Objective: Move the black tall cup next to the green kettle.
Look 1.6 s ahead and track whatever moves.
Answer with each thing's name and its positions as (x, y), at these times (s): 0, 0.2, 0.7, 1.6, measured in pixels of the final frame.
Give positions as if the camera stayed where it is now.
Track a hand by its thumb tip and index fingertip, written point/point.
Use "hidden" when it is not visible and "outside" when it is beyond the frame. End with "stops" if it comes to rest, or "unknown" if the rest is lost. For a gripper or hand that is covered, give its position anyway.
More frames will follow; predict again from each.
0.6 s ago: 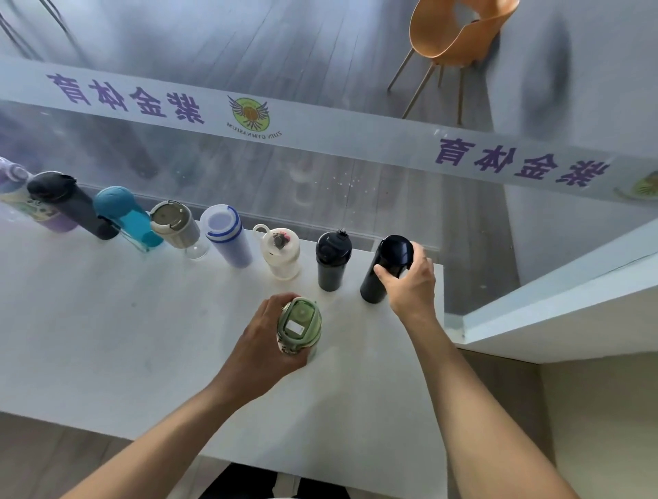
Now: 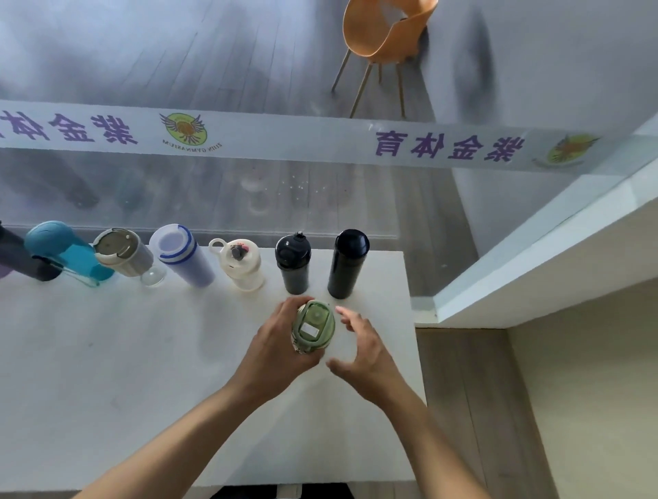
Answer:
clear bottle with green lid: (313, 328) (348, 334) (402, 283) (404, 261)
left hand: (324, 352)/(317, 305) (358, 356)/(355, 309) (339, 284)/(357, 241) (343, 285)/(354, 246)
right hand: (325, 360)/(338, 307) (331, 360)/(350, 316) (380, 302)/(404, 277) (387, 279)/(415, 256)

